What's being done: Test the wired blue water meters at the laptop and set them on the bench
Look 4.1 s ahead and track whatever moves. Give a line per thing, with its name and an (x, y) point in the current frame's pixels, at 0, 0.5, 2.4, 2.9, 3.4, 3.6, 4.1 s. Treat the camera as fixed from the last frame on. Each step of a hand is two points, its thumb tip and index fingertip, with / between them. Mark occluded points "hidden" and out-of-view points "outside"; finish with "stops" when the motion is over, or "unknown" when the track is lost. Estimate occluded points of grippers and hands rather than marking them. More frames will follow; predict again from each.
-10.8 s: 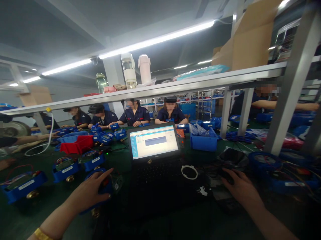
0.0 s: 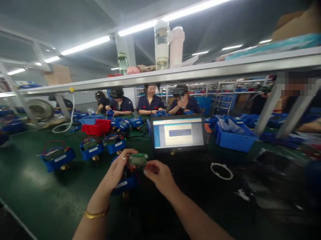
left hand: (124, 155)/(133, 154) (130, 158)/(141, 157) unknown
right hand: (140, 169)/(143, 167) (148, 160)/(148, 167) unknown

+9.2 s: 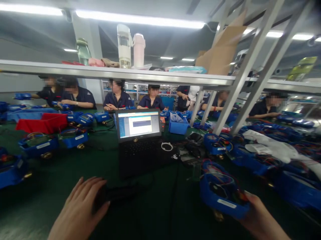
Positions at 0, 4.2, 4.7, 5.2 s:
blue water meter with wired circuit board: (222, 192) (244, 153) (244, 153) hidden
black handheld barcode scanner: (114, 195) hidden hidden (138, 207)
right hand: (241, 189)/(228, 187) (188, 150)/(187, 145) (188, 150)/(187, 145) (174, 159)/(170, 153)

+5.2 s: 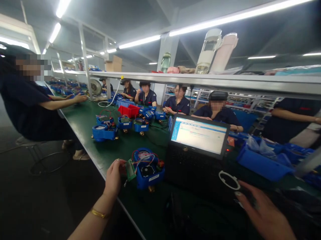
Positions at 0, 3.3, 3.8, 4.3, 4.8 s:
right hand: (240, 199)/(234, 186) (277, 209)/(277, 198) unknown

